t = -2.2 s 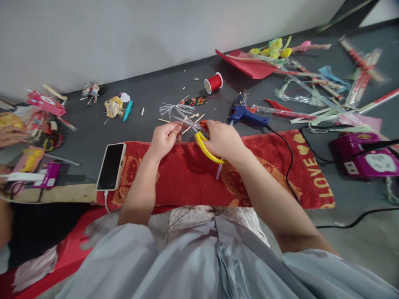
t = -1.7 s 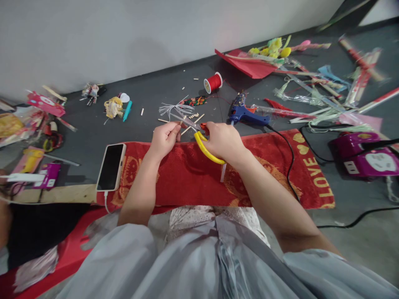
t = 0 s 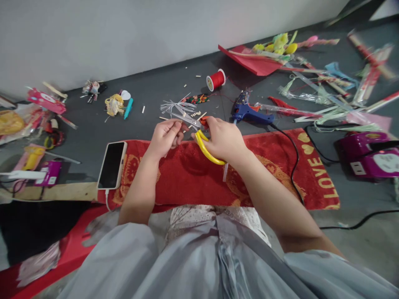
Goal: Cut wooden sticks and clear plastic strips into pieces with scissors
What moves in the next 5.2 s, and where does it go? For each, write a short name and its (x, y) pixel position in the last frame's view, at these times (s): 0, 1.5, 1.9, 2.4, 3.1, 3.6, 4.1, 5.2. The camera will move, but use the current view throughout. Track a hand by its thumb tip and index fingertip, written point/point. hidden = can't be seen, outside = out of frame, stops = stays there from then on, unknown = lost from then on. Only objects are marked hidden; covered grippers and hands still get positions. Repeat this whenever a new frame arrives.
left hand: (182, 121)/(185, 132) (185, 122)/(187, 133) (185, 122)/(184, 136) (184, 123)/(187, 131) (179, 120)/(183, 128) (184, 125)/(179, 137) (183, 125)/(179, 136) (182, 127)/(185, 137)

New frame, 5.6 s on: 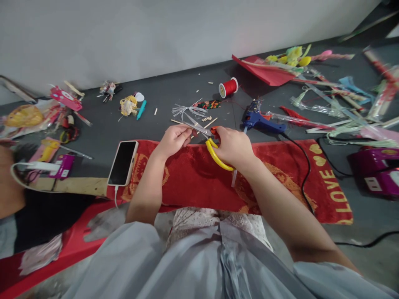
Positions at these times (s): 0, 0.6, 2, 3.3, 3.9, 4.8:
left hand: (196, 128)/(195, 140) (192, 128)/(196, 130) (196, 130)/(196, 142) (197, 128)/(200, 132) (199, 128)/(200, 135) (198, 128)/(197, 139)
right hand: (209, 143)/(213, 136) (208, 140)/(217, 138) (209, 144)/(214, 140) (204, 141)/(216, 132) stops

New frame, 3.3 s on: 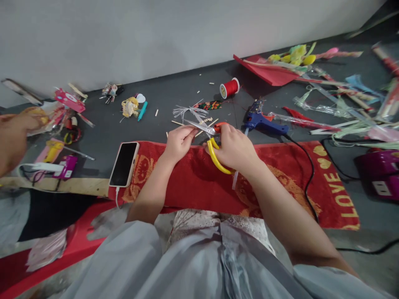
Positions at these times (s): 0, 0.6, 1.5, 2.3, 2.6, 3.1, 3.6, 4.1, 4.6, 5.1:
left hand: (198, 130)/(201, 133) (199, 130)/(201, 136) (198, 130)/(197, 140) (200, 132)/(200, 140) (200, 132)/(199, 140) (198, 131)/(193, 145) (199, 133)/(198, 144) (200, 131)/(201, 141) (200, 132)/(200, 140) (197, 130)/(199, 128)

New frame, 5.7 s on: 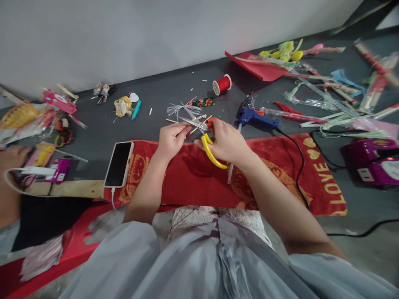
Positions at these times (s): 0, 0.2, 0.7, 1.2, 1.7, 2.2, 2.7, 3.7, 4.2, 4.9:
right hand: (193, 140)/(206, 130) (193, 140)/(207, 128) (194, 138)/(210, 133) (203, 139)/(212, 136) (199, 139)/(210, 132) (195, 141)/(207, 131) (204, 140)/(211, 132) (201, 138)/(209, 128) (197, 138)/(207, 128) (204, 138)/(213, 135)

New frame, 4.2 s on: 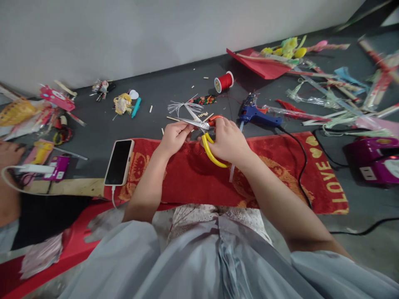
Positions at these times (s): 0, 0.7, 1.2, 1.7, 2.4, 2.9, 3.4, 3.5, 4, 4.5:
yellow and red handled scissors: (208, 130) (209, 132) (209, 132) (209, 129) (207, 128) (207, 123) (206, 123) (207, 123) (212, 116) (223, 110)
left hand: (195, 124)/(193, 138) (197, 123)/(198, 133) (201, 128)/(196, 139) (190, 126)/(192, 128) (184, 122)/(183, 114) (196, 88)/(196, 83) (205, 75)/(202, 74) (205, 75)/(203, 75) (194, 92)/(193, 93) (196, 117)/(195, 118)
right hand: (198, 136)/(209, 126) (206, 136)/(215, 133) (206, 134)/(214, 136) (208, 133)/(215, 135) (207, 131)/(215, 133) (206, 125)/(212, 127) (203, 125)/(211, 126) (203, 125)/(212, 126) (211, 122)/(216, 124) (214, 114)/(222, 123)

